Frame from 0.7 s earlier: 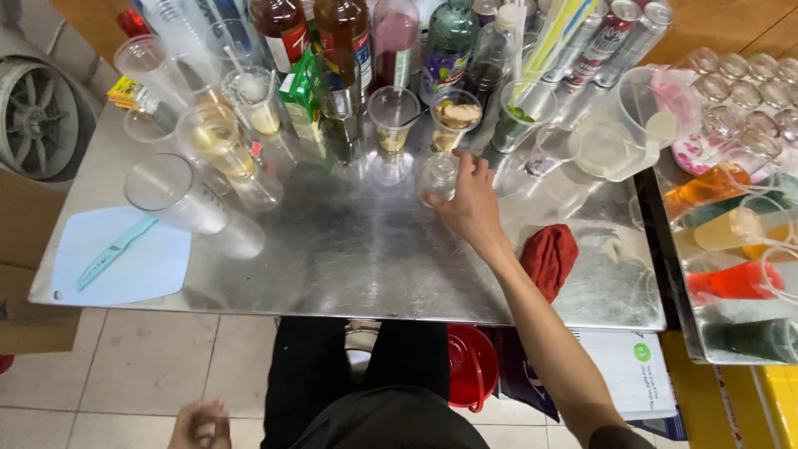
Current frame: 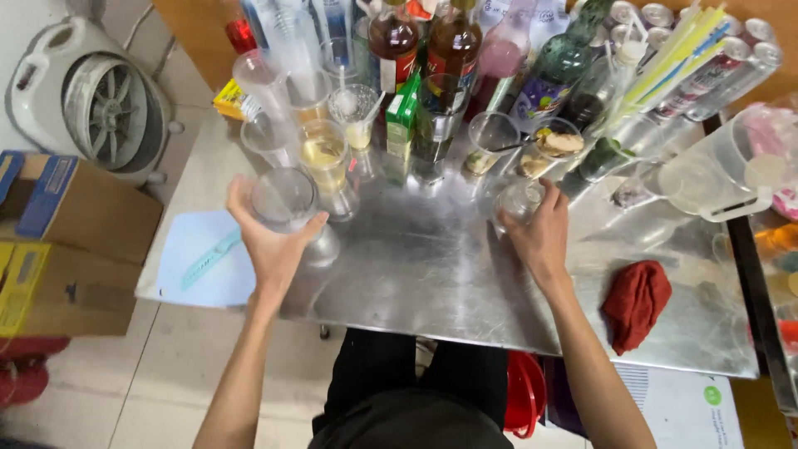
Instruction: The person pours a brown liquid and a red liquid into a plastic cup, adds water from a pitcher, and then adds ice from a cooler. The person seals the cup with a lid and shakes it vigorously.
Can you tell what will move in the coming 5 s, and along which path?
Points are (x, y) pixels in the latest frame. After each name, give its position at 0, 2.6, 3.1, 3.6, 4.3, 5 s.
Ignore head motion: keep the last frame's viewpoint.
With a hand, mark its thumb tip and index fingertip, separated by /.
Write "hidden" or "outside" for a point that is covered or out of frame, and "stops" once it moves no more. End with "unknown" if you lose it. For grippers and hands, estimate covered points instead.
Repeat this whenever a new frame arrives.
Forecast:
clear plastic shaker cup: (287, 206) (443, 247) (448, 243) stops
brown syrup bottle with blue and red label: (451, 52) hidden hidden (385, 148) (356, 214) (361, 214)
left hand: (322, 218)/(237, 181) (450, 285)/(412, 242) (442, 284)/(388, 241) (402, 243)/(294, 173) (394, 233)/(348, 189) (385, 177)/(371, 176)

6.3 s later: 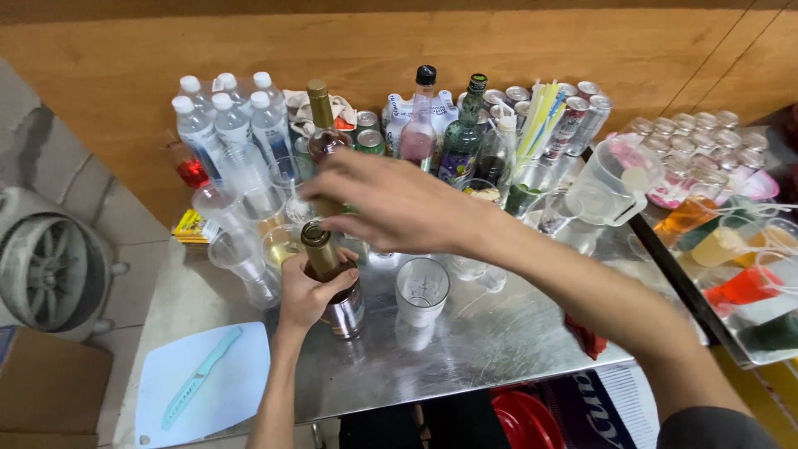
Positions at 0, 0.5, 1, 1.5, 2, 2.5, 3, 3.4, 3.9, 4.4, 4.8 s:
clear plastic shaker cup: (421, 293) (421, 293) (421, 293) (421, 293) (421, 293) (421, 293) (423, 284) (437, 285) (432, 284) (421, 263) (426, 253)
brown syrup bottle with blue and red label: (337, 293) (343, 289) (348, 289) (335, 283) (346, 330) (506, 329) (548, 300) (557, 289) (569, 263) (540, 266) (515, 281)
gold bottle cap: (325, 203) (491, 322) (473, 296) stops
left hand: (359, 267)/(347, 264) (353, 265)/(348, 255) (347, 256)/(339, 251) (369, 296)/(304, 260) (385, 346)/(339, 304) (535, 399)/(487, 293) (458, 304)/(405, 268) (457, 310)/(425, 265) (454, 310)/(415, 267) (459, 291)/(413, 245) (462, 280)/(417, 235)
right hand: (325, 222)/(308, 196) (474, 327)/(482, 323) (465, 306)/(478, 289) (466, 347)/(466, 339) (401, 396)/(425, 328) (488, 393)/(505, 315) (545, 331)/(574, 282) (581, 301)/(580, 263) (600, 265)/(580, 236) (555, 291)/(569, 244) (521, 320)/(541, 268)

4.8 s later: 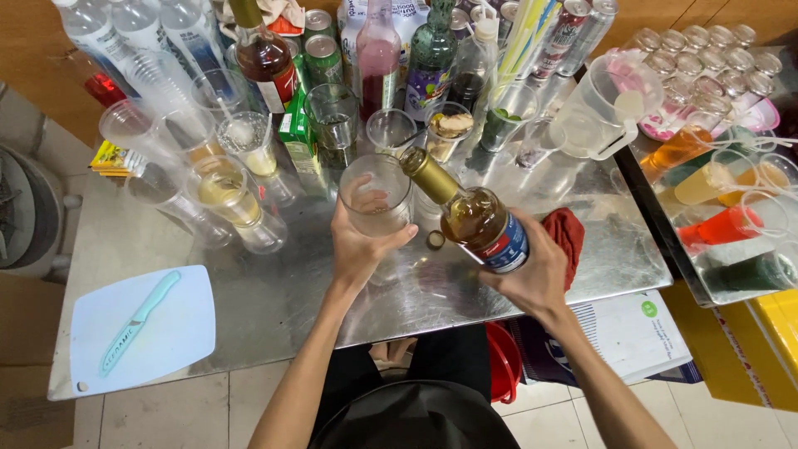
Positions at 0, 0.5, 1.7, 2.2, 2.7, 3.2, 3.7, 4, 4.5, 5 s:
clear plastic shaker cup: (377, 197) (381, 206) (392, 211) stops
brown syrup bottle with blue and red label: (480, 227) (461, 257) (308, 249) (279, 233) (281, 231) (285, 233) (281, 239) (274, 235) (273, 235) (280, 236)
gold bottle cap: (435, 239) (435, 239) (435, 239) (435, 239) (443, 241) (271, 168) (223, 173) (232, 170) hidden hidden
left hand: (416, 229)/(368, 175) (415, 233)/(368, 189) (356, 271)/(289, 221) (316, 243)/(253, 211) (330, 243)/(252, 208) (310, 197)/(270, 179) (289, 195)/(272, 200) (290, 198)/(270, 190) stops
right hand: (483, 269)/(509, 214) (439, 301)/(473, 251) (310, 305)/(327, 232) (402, 260)/(420, 264) (431, 242)/(440, 235) (260, 201)/(274, 172) (265, 163)/(228, 192) (221, 200)/(262, 161) (232, 194)/(255, 188) (262, 181)/(234, 175)

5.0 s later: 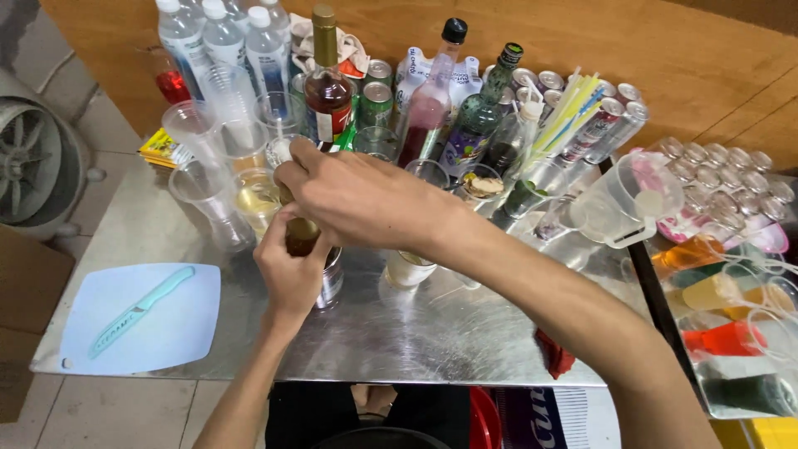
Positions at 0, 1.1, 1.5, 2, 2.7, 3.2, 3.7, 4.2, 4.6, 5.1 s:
brown syrup bottle with blue and red label: (315, 256) (333, 208) outside (387, 44) (384, 74) (384, 100) stops
gold bottle cap: hidden hidden hidden hidden hidden (405, 7) (394, 20) stops
clear bottle of red syrup: (426, 115) (426, 115) (426, 115) (426, 115) (426, 115) (426, 115) (426, 115) (427, 106) (439, 66) (400, 200)
black bottle cap: (454, 30) (454, 30) (454, 30) (454, 30) (454, 30) (454, 30) (454, 30) (455, 27) (458, 70) (463, 140)
left hand: (334, 223)/(317, 212) (313, 333)/(272, 320) (306, 323)/(278, 316) (302, 321)/(285, 316) (300, 321)/(287, 317) (301, 321)/(291, 320) (301, 321)/(294, 323) (307, 322)/(302, 325) (301, 320)/(302, 325) (405, 303)/(332, 234)
right hand: (317, 203)/(293, 192) (317, 83)/(337, 110) outside outside outside (379, 9)/(389, 24) (373, 14)/outside (431, 31)/(444, 29) outside unknown

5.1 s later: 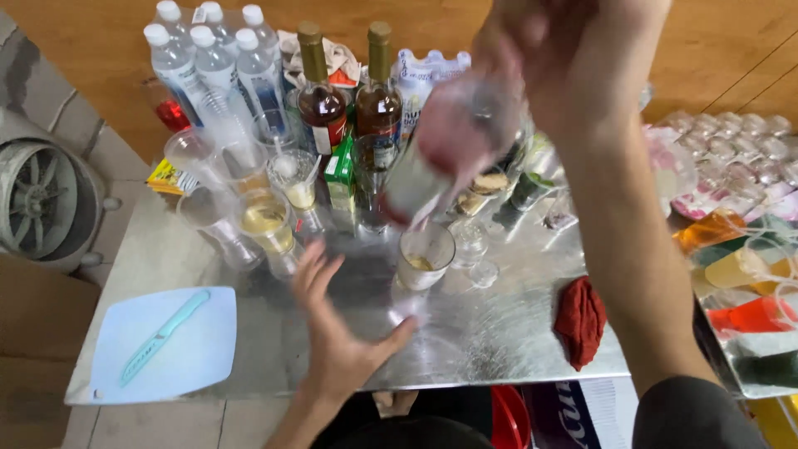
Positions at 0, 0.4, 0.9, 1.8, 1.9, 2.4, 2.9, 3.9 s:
clear bottle of red syrup: (401, 214) (382, 324) (403, 325) (388, 345) (373, 326) (404, 332) (510, 340) (544, 269)
black bottle cap: (456, 155) (466, 241) (516, 267) (574, 283) (506, 300) (451, 321) stops
left hand: (413, 320)/(334, 259) (387, 358)/(346, 317) (377, 356)/(358, 318) (397, 408)/(395, 354) (394, 392)/(382, 341) (431, 385)/(409, 337) (441, 361)/(417, 307) (446, 290)/(403, 230)

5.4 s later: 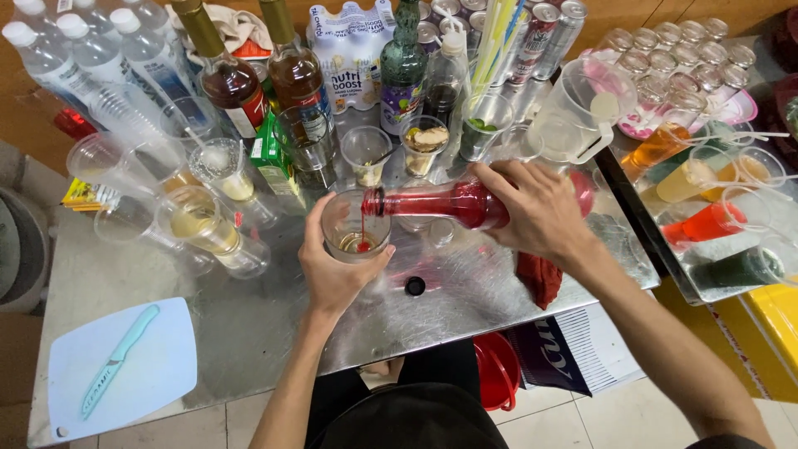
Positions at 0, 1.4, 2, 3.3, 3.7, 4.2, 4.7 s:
clear plastic shaker cup: (354, 227) (344, 244) (359, 249) (349, 238) stops
clear bottle of red syrup: (480, 203) (479, 247) (481, 260) (261, 329) (260, 324) (326, 327) (332, 322)
black bottle cap: (414, 286) (414, 286) (414, 286) (414, 286) (415, 284) (411, 237) (396, 241)
left hand: (391, 251)/(331, 196) (376, 252)/(317, 215) (388, 263)/(333, 224) (326, 344)/(296, 334) (320, 338)/(277, 325) (335, 352)/(297, 314) (339, 354)/(298, 313)
right hand: (487, 223)/(472, 170) (459, 277)/(482, 214) (454, 287)/(483, 225) (379, 306)/(404, 275) (403, 285)/(411, 275) (409, 263)/(422, 228) (397, 265)/(396, 221)

